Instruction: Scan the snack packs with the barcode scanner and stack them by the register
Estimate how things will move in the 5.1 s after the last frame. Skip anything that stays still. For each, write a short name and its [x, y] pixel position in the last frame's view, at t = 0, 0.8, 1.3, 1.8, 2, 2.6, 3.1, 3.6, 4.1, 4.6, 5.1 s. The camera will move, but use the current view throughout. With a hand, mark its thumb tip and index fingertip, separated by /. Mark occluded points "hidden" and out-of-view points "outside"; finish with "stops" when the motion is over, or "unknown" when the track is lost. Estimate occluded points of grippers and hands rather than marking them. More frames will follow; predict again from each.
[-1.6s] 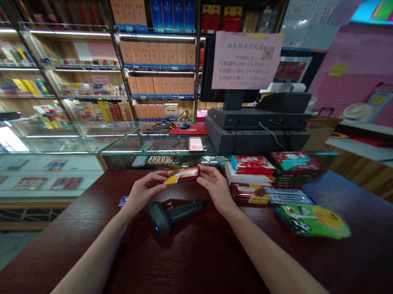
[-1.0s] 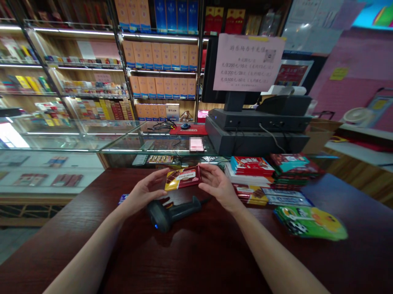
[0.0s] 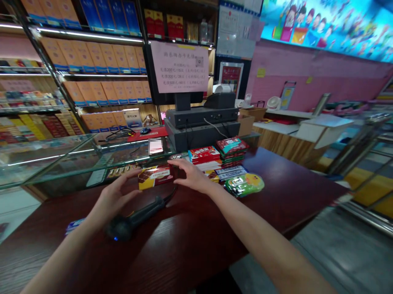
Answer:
red and yellow snack pack: [155, 176] [199, 171] [205, 172] [206, 175] stops
left hand: [142, 191]/[140, 171] [186, 181]/[187, 165] [196, 183]/[195, 168] [197, 185]/[195, 171] [197, 186]/[195, 173] [197, 184]/[195, 175] [190, 184]/[188, 175] [173, 183]/[176, 175] [140, 185]/[144, 178] [104, 199]/[109, 194] [91, 223]/[93, 208]
right hand: [174, 183]/[166, 162] [213, 177]/[207, 159] [219, 178]/[212, 160] [220, 180]/[213, 165] [219, 181]/[212, 165] [219, 181]/[211, 164] [220, 179]/[213, 163] [209, 178]/[201, 171] [187, 183]/[178, 178] [162, 191]/[151, 187] [146, 197]/[134, 194]

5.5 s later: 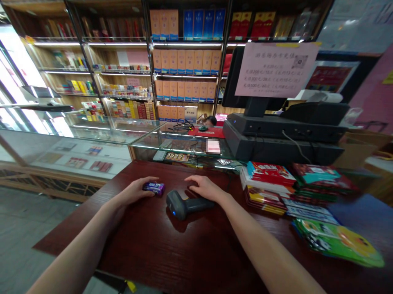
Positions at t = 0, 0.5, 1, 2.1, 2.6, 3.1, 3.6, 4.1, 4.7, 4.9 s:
bunch of purple candy packs: [154, 189] [179, 182] [190, 180] stops
purple candy pack: hidden hidden hidden [194, 172] [195, 170] [194, 171] [191, 168] [187, 167] stops
left hand: [154, 194]/[159, 180] [178, 187]/[182, 175] [191, 187]/[192, 173] [187, 177]/[186, 166] [186, 174]/[187, 164] [186, 172]/[188, 166] [183, 169]/[184, 166] [181, 169]/[181, 166] stops
right hand: [191, 188]/[183, 182] [196, 187]/[189, 180] [200, 183]/[196, 176] [200, 175]/[200, 172] [203, 169]/[200, 171] [202, 169]/[199, 170] [204, 168]/[202, 165] [198, 204]/[193, 189] [191, 213]/[183, 195] [190, 214]/[183, 198]

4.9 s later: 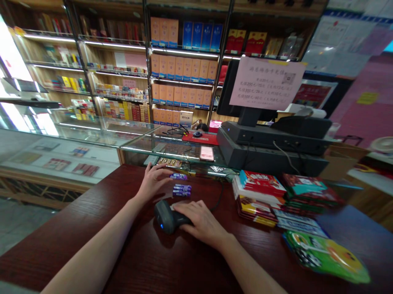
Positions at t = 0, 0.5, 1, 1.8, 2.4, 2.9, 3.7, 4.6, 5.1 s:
dark gray barcode scanner: [174, 217] [190, 198] [188, 201] [178, 218] [182, 217] stops
purple candy pack: [179, 176] [176, 173] [174, 174] [178, 174] [189, 180] [192, 180] [223, 186] [262, 217] [263, 228]
left hand: [171, 178]/[172, 175] [168, 175]/[168, 172] [168, 176]/[168, 173] [171, 176]/[171, 172] [182, 182]/[182, 177] [186, 181]/[185, 175] [216, 187]/[216, 183] [250, 218]/[255, 213] [251, 228]/[257, 225]
right hand: [180, 228]/[172, 209] [193, 209]/[190, 187] [193, 211]/[190, 190] [183, 228]/[176, 207] [202, 190]/[200, 181] [204, 188]/[200, 181] [234, 195]/[232, 187] [275, 224]/[270, 217] [275, 231]/[271, 227]

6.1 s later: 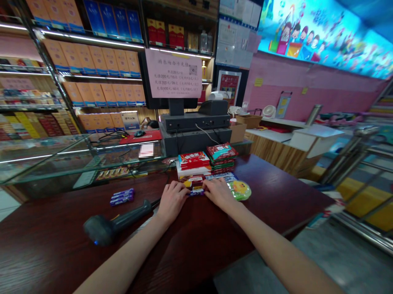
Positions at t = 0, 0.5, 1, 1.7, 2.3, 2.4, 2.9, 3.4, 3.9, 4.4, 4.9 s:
purple candy pack: hidden hidden hidden hidden hidden hidden [120, 195] [114, 197] [115, 192] [116, 190] [110, 187]
left hand: [187, 196]/[190, 194] [184, 194]/[186, 191] [172, 188]/[175, 185] [126, 181]/[128, 177] [104, 193]/[108, 191] [104, 193]/[108, 192] [105, 203]/[107, 203] [103, 199]/[108, 201] [102, 197]/[112, 195] [104, 196]/[110, 190] [98, 194]/[102, 191]
right hand: [206, 191]/[204, 190] [207, 188]/[205, 187] [196, 183]/[193, 182] [166, 187]/[161, 184] [140, 190]/[137, 190] [139, 191]/[135, 191] [131, 198]/[132, 197] [124, 195]/[123, 196] [126, 187]/[125, 187] [130, 187]/[126, 184] [118, 236]/[112, 211]

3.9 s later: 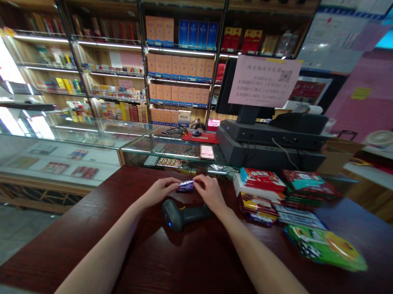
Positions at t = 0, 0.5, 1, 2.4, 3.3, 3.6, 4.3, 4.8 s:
dark gray barcode scanner: [185, 215] [185, 215] [184, 216] [191, 202] stops
purple candy pack: [185, 184] [186, 182] [181, 177] [177, 175] [178, 176] [178, 177] [176, 177] [171, 174]
left hand: [179, 185]/[182, 185] [180, 185]/[181, 180] [175, 181]/[174, 178] [170, 178]/[169, 170] [170, 179]/[169, 171] [170, 179]/[169, 171] [170, 178]/[168, 170] [164, 176]/[163, 170]
right hand: [195, 182]/[193, 182] [198, 184]/[194, 180] [188, 227]/[184, 200] [195, 213]/[190, 191] [195, 214]/[190, 192] [195, 213]/[190, 191] stops

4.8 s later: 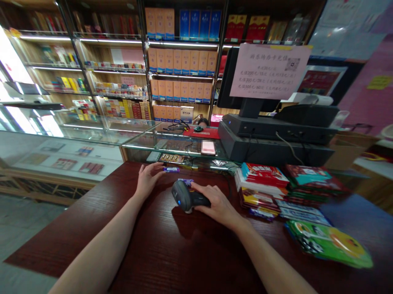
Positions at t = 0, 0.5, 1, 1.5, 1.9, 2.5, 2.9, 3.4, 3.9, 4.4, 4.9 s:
dark gray barcode scanner: [190, 198] [190, 199] [190, 200] [190, 200] [192, 199] [192, 200] [192, 200] [192, 198] [192, 198] [190, 203] [184, 212]
right hand: [195, 207]/[191, 183] [195, 209]/[190, 185] [194, 210]/[190, 186] [195, 211]/[190, 186] [197, 210]/[191, 185] [197, 211]/[191, 185] [197, 211]/[192, 186] [197, 208]/[192, 183] [196, 209]/[192, 184] [195, 213]/[189, 187] [188, 226]/[183, 197]

